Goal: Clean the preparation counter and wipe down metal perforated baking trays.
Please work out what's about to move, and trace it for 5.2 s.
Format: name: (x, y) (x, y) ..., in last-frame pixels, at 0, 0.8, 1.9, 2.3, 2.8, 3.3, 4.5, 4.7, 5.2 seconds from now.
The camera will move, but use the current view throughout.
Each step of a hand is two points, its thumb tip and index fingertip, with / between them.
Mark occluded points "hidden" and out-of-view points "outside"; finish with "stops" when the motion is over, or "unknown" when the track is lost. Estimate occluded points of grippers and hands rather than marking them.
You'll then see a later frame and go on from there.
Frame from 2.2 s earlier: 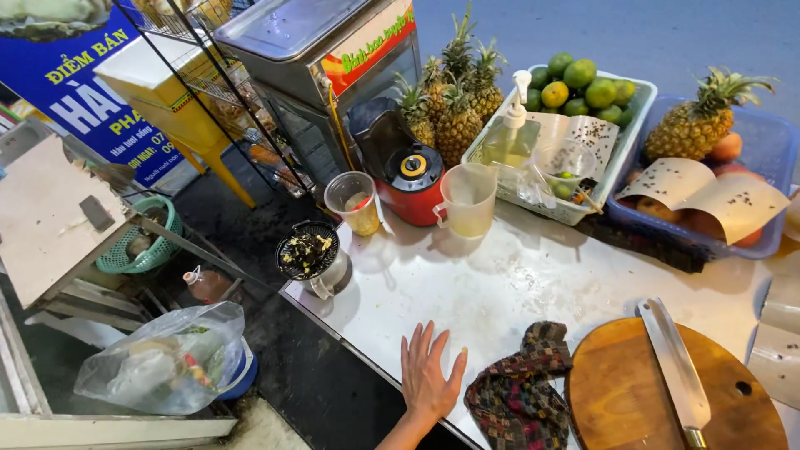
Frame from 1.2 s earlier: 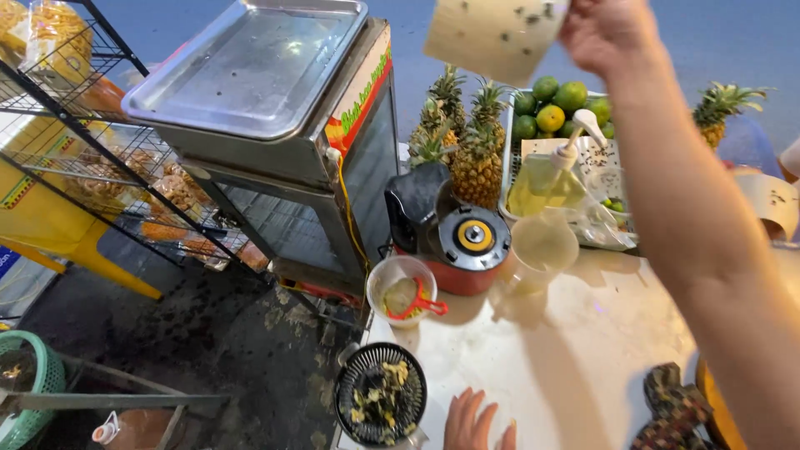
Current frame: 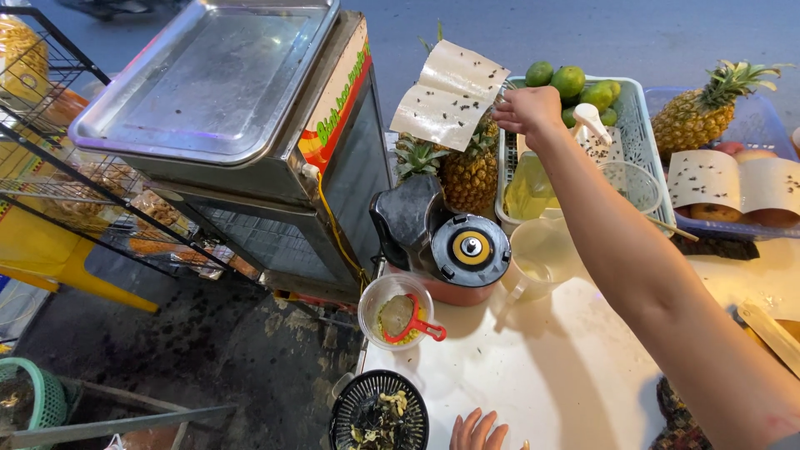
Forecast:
sticky fly paper sheet: (449, 95) (449, 117) stops
dark checkered cloth: (675, 419) (675, 419) (675, 419) (675, 419) outside (672, 449) outside stops
large knife with wooden handle: (769, 335) (769, 335) (769, 335) (769, 335) (769, 335) outside outside outside outside
round wooden cutting board: (775, 344) (775, 344) (775, 344) (775, 344) (775, 344) (775, 344) outside outside outside
left hand: (513, 440)/(501, 426) outside/(501, 431) outside/(508, 436) outside/(508, 419) outside outside outside outside outside
right hand: (508, 92)/(505, 96) (468, 148)/(460, 152) (660, 285)/(644, 275) outside outside outside outside outside outside

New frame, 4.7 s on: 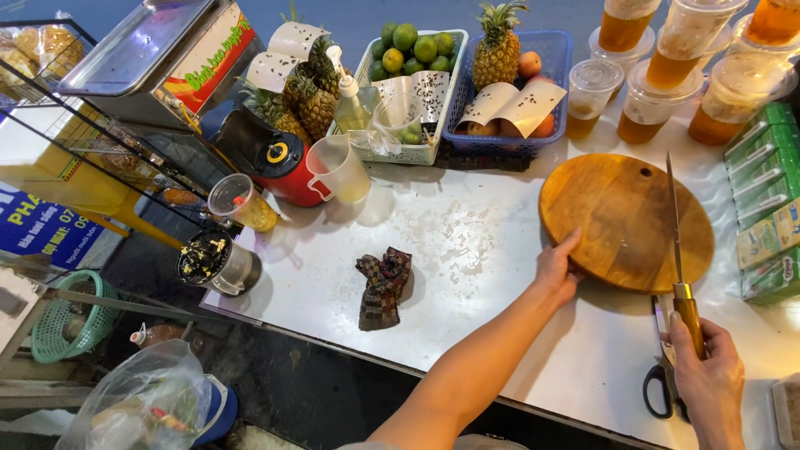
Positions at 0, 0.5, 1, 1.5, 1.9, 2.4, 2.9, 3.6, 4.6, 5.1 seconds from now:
dark checkered cloth: (382, 288) (382, 288) (400, 281) (574, 323) (431, 227) (469, 249) (407, 189) (465, 266) (390, 223) (303, 228)
large knife with wooden handle: (679, 260) (673, 236) (667, 227) (667, 227) (667, 227) (667, 227) (667, 227) (667, 227) (667, 227) hidden
round wooden cutting board: (625, 222) (643, 225) (643, 225) (643, 225) (643, 225) (643, 225) (643, 225) (643, 225) (643, 225) hidden
left hand: (576, 231)/(575, 227) (562, 252)/(552, 244) (410, 292)/(398, 271) (378, 288)/(382, 275) (285, 277)/(284, 266) (290, 277)/(286, 266) (290, 277)/(285, 269) (281, 279)/(283, 267) (258, 290)/(258, 272) (250, 298)/(240, 279)
right hand: (674, 319)/(686, 325) (674, 288)/(698, 283) (601, 278)/(620, 259) (556, 322)/(583, 306) (401, 251)/(422, 229) (464, 264)/(476, 239) (401, 202)/(413, 181) (470, 276)/(478, 255) (395, 238)/(394, 216) (309, 244)/(304, 223)

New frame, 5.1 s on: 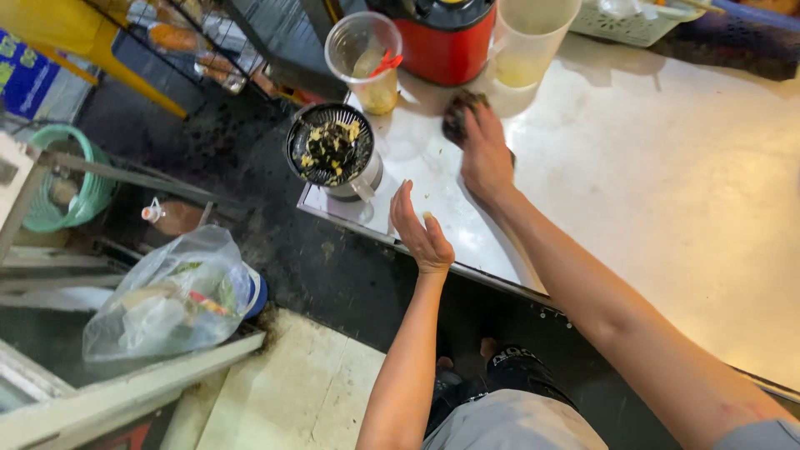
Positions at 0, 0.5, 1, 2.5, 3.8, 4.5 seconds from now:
dark checkered cloth: (462, 116) (401, 204) (436, 238) (485, 182) stops
left hand: (430, 214)/(406, 183) (398, 242)/(366, 237) (418, 270)/(397, 247) (252, 314)/(262, 326) (4, 198)/(39, 170) (468, 417)/(490, 419)
right hand: (470, 140)/(469, 108) (434, 208)/(406, 198) (475, 236)/(445, 233) (455, 151)/(453, 130) (175, 199)/(186, 184) outside

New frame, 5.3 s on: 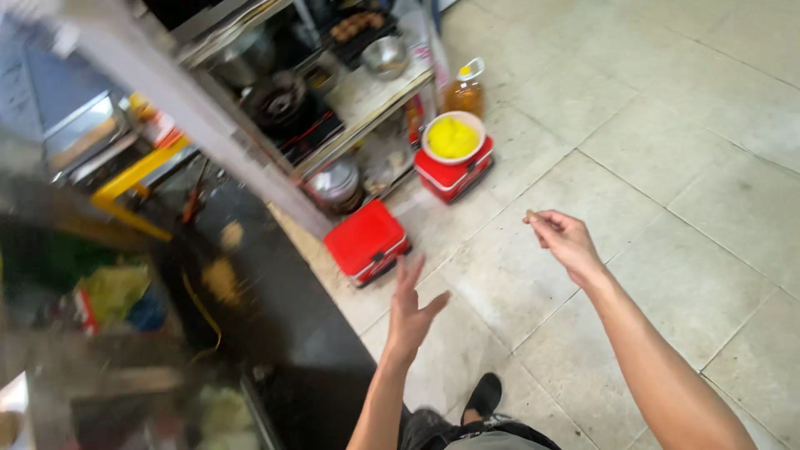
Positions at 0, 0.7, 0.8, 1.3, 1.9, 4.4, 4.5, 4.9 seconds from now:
left hand: (443, 295)/(424, 258) outside outside outside outside outside outside outside
right hand: (527, 220)/(522, 226) outside outside outside outside outside outside outside

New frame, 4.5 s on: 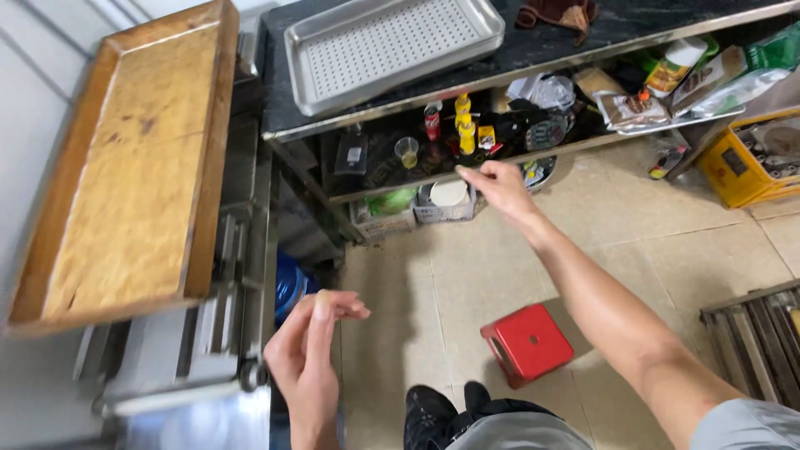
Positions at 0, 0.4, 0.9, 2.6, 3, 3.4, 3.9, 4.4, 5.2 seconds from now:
perforated metal tray: (392, 45) (392, 45) (392, 45) (203, 29) (129, 129) (150, 115) (176, 97) stops
brown cloth with orange trim: (556, 14) (556, 14) (556, 14) hidden outside outside (428, 20) (388, 11) (355, 47)
left hand: (323, 304)/(347, 298) (323, 133)/(332, 128) (315, 62)/(296, 61) (165, 104)/(166, 113) (124, 196)/(120, 202) unknown
right hand: (463, 171)/(479, 187) (455, 88)/(464, 106) (537, 28)/(556, 23) unknown

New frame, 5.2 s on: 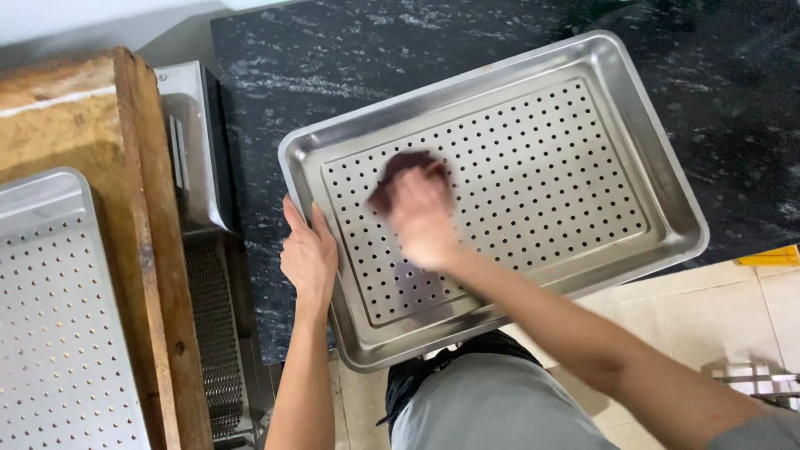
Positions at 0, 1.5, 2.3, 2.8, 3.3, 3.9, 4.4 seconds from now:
brown cloth with orange trim: (408, 179) (391, 134) (363, 131) (363, 133) (411, 122) (425, 81) (570, 60)
left hand: (318, 208)/(285, 194) (301, 208)/(285, 194) (285, 212)/(280, 198) (299, 211)/(281, 202) (304, 211)/(286, 197) stops
right hand: (402, 229)/(401, 215) (378, 151)/(388, 136) (374, 150)/(363, 130) (360, 147)/(352, 142) (429, 126)/(401, 119) (419, 98)/(419, 95) (579, 38)/(578, 41)

